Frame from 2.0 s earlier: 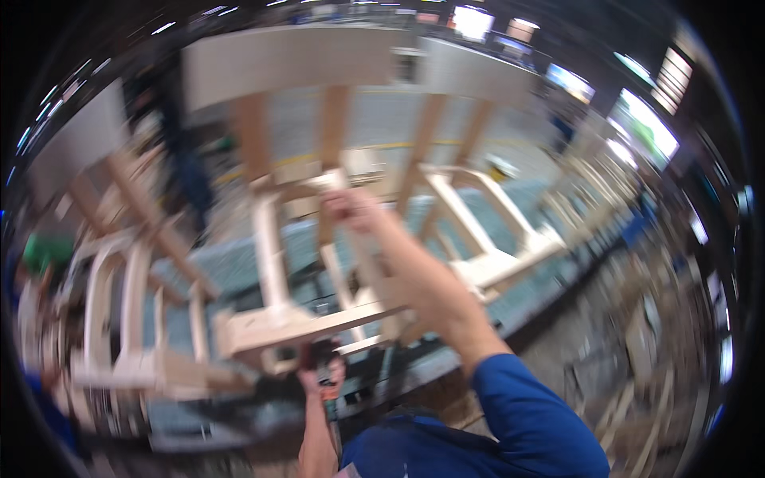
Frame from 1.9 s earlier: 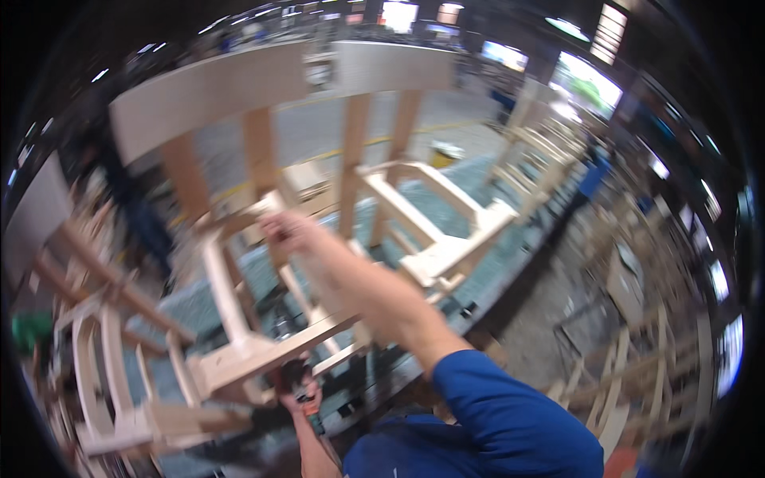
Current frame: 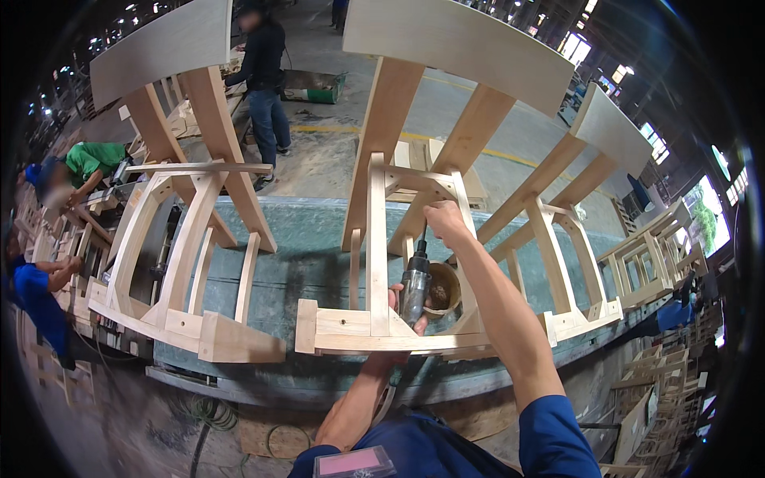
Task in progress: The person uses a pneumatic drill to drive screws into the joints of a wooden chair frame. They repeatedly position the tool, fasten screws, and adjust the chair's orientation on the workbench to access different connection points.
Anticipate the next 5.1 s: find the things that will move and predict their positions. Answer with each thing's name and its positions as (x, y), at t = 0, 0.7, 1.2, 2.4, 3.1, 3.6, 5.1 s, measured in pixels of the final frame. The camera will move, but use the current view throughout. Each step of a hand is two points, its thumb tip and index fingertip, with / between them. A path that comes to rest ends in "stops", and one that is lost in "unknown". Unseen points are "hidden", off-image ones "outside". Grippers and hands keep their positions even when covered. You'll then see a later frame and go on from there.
grey pneumatic drill with air hose: (415, 288) (415, 273) (431, 270) (428, 265) (390, 323) (365, 433) (610, 363)
handful of brass screws: hidden hidden hidden hidden (517, 207) (495, 289) hidden
left hand: (387, 294)/(402, 287) (393, 266)/(407, 260) (411, 267)/(424, 263) (408, 264)/(420, 258) (379, 313)/(392, 318) (358, 458)/(363, 445) (597, 385)/(629, 352)
right hand: (427, 208)/(427, 217) (428, 204)/(430, 205) (458, 169)/(451, 185) (447, 173)/(435, 181) (516, 189)/(512, 184) (503, 266)/(492, 260) (546, 247)/(540, 257)

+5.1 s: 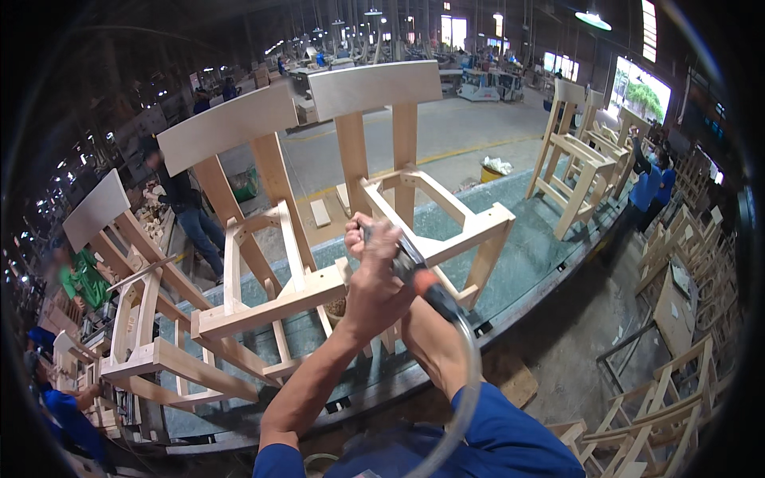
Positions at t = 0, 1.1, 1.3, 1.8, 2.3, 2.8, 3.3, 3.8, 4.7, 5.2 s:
grey pneumatic drill with air hose: (394, 253) (328, 210) (320, 211) (314, 211) (313, 215) (311, 217) (307, 220) (305, 221) (240, 200) (198, 268)
handful of brass screws: hidden hidden hidden hidden hidden hidden hidden hidden (310, 302) (326, 357)
left hand: (425, 286)/(402, 230) (347, 211)/(336, 203) (338, 213)/(325, 205) (333, 213)/(318, 206) (328, 215)/(317, 207) (325, 219)/(315, 211) (321, 223)/(311, 212) (318, 223)/(311, 214) (232, 178)/(242, 185) (170, 249)/(193, 244)
right hand: (355, 211)/(352, 221) (311, 344)/(307, 353) (291, 329)/(287, 332) (269, 298)/(265, 302) (251, 285)/(247, 287) (250, 279)/(241, 281) (248, 277)/(240, 282) (249, 282)/(240, 287) (320, 292)/(308, 293) (320, 346)/(316, 352)

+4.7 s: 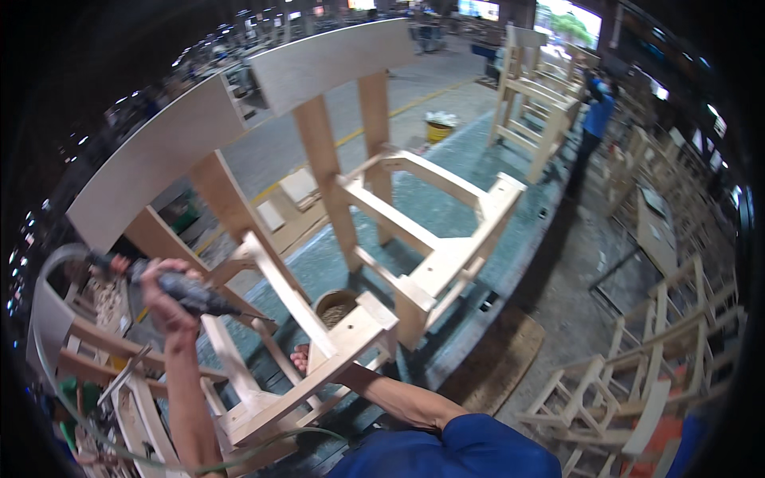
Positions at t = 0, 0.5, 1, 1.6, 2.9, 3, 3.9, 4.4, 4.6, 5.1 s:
grey pneumatic drill with air hose: (177, 289) (183, 416) (191, 413) (200, 423) (162, 381) (156, 357) (146, 333) (190, 328) (192, 332) (217, 361)
handful of brass screws: (301, 357) (352, 408) (330, 384) (337, 382) hidden hidden (254, 299) hidden hidden hidden
left hand: (153, 263)/(170, 267) (138, 412)/(157, 389) (144, 421)/(160, 392) (156, 434)/(168, 404) (127, 391)/(139, 369) (122, 363)/(134, 350) (104, 340)/(119, 313) (196, 350)/(174, 307) (167, 373)/(168, 330) (214, 387)/(206, 334)
right hand: (307, 342)/(294, 349) (340, 401)/(337, 406) (321, 372)/(313, 369) (335, 353)/(325, 358) (351, 362)/(344, 377) (342, 331)/(336, 345) (246, 261)/(237, 273) (276, 226)/(267, 236) (274, 230)/(267, 240) (239, 218)/(234, 234)

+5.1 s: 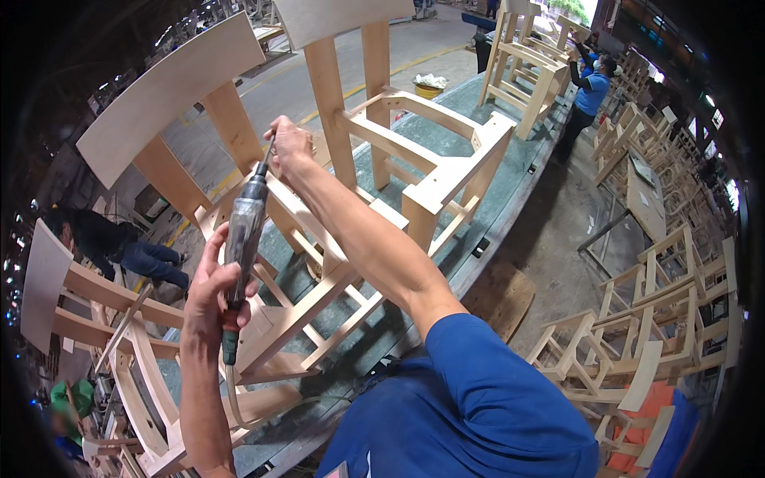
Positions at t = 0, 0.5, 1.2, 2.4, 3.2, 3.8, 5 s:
grey pneumatic drill with air hose: (243, 245) (214, 241) (203, 256) (204, 231) (208, 240) (234, 261) (171, 207)
left hand: (237, 266)/(232, 223) (212, 259)/(216, 244) (215, 286)/(213, 272) (210, 253)/(212, 251) (201, 272)/(210, 262) (187, 247)/(216, 223) (132, 165)/(155, 156)
right hand: (275, 120)/(267, 135) (239, 108)/(233, 123) (269, 160)/(275, 188) (268, 172)/(270, 187) (265, 164)/(287, 179) (252, 177)/(240, 209) (385, 235)/(372, 237)

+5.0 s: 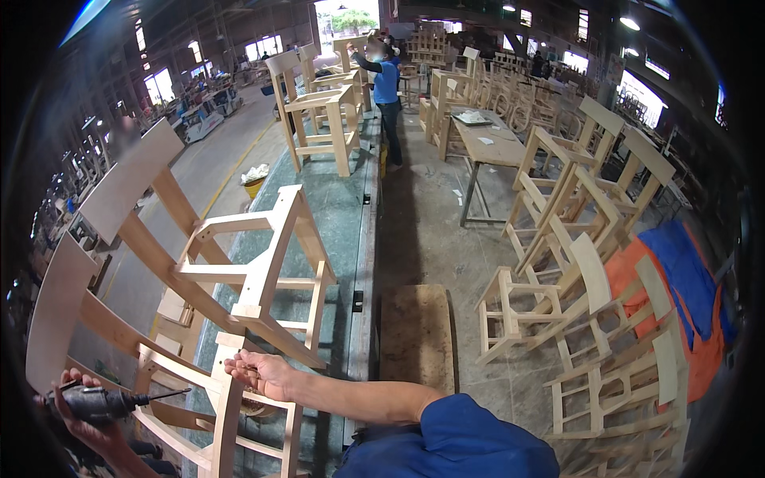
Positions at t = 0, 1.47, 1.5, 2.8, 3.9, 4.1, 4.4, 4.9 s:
grey pneumatic drill with air hose: (93, 404) (123, 443) (123, 443) (155, 384) (172, 378) (175, 381) stops
handful of brass screws: (247, 372) (221, 384) (221, 385) hidden hidden hidden hidden hidden
left hand: (59, 385)/(66, 373) (102, 466)/(95, 426) (102, 466)/(95, 426) (116, 365)/(140, 371) (146, 360)/(167, 367) (149, 362)/(168, 368) stops
right hand: (240, 350)/(232, 358) (201, 359)/(197, 368) (201, 360)/(196, 368) (255, 393)/(259, 392) (263, 392)/(264, 388) (262, 394)/(261, 388) (259, 398)/(261, 392) (268, 398)/(266, 394)

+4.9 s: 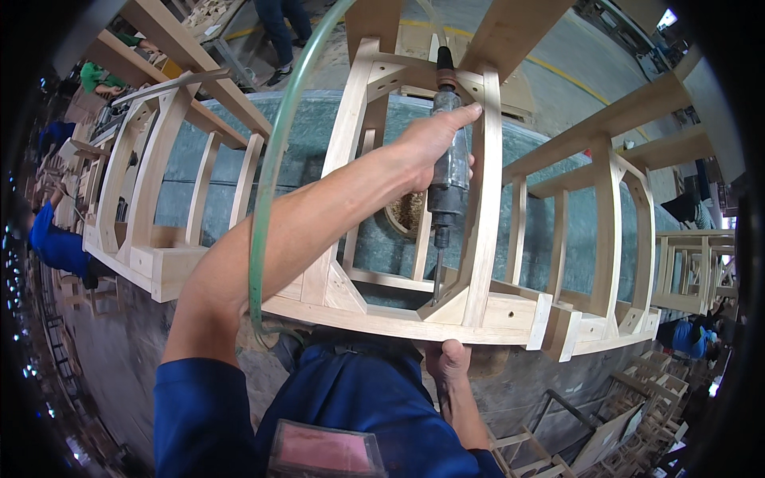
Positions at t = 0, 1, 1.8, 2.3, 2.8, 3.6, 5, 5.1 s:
grey pneumatic drill with air hose: (447, 155) (465, 215) (414, 224) (459, 89) (450, 121) (393, 133) (411, 133) (419, 134)
handful of brass screws: hidden (416, 361) (420, 368) (365, 333) hidden hidden hidden hidden
left hand: (480, 111)/(466, 133) (568, 40)/(563, 153) outside/(507, 127) (539, 19)/(492, 59) (519, 72)/(478, 98) (442, 83)/(417, 112) (462, 93)/(438, 118) (474, 92)/(448, 116)
right hand: (444, 343)/(442, 304) (426, 341)/(413, 331) (439, 356)/(420, 338) (368, 324)/(355, 308) (347, 327)/(336, 291) (343, 325)/(336, 295) (387, 316)/(381, 311) (398, 317)/(392, 309)

